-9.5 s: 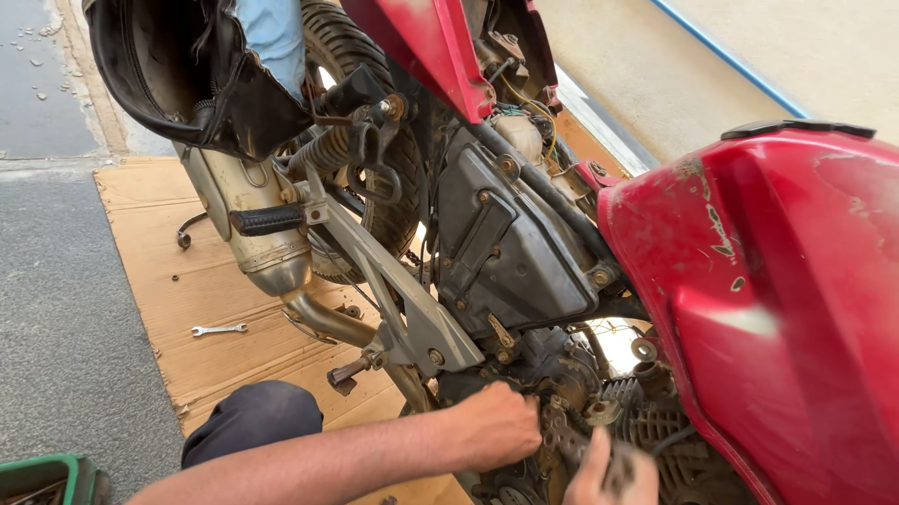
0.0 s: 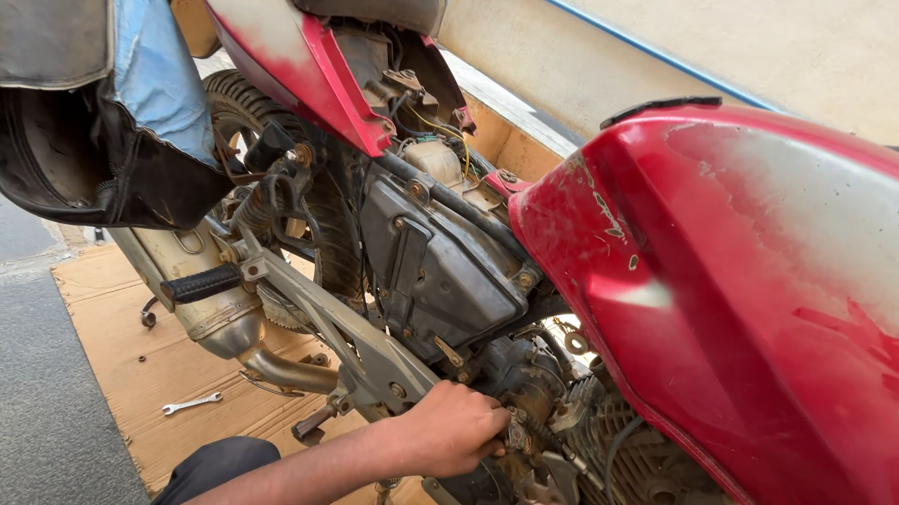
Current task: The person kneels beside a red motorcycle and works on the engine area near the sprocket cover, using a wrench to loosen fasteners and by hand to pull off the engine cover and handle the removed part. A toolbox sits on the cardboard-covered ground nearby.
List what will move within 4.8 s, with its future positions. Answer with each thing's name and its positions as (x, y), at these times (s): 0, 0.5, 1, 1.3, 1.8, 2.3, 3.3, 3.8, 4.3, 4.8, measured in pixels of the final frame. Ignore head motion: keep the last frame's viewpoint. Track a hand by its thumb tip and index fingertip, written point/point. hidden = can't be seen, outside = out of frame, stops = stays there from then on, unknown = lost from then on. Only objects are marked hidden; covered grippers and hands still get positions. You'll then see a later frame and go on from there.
small metal clutch lever with cable end: (517, 432) (512, 436) (508, 437) (508, 435) (518, 435) (519, 436) (521, 437) (519, 443) (520, 453) (520, 454)
left hand: (497, 458)/(485, 433) (497, 441)/(478, 449) (495, 434)/(487, 441) (487, 447)/(475, 429) (505, 461)/(491, 432) (505, 437)/(497, 457) (512, 449)/(486, 459) (515, 442)/(497, 474) (526, 428)/(498, 424) (524, 423)/(500, 433)

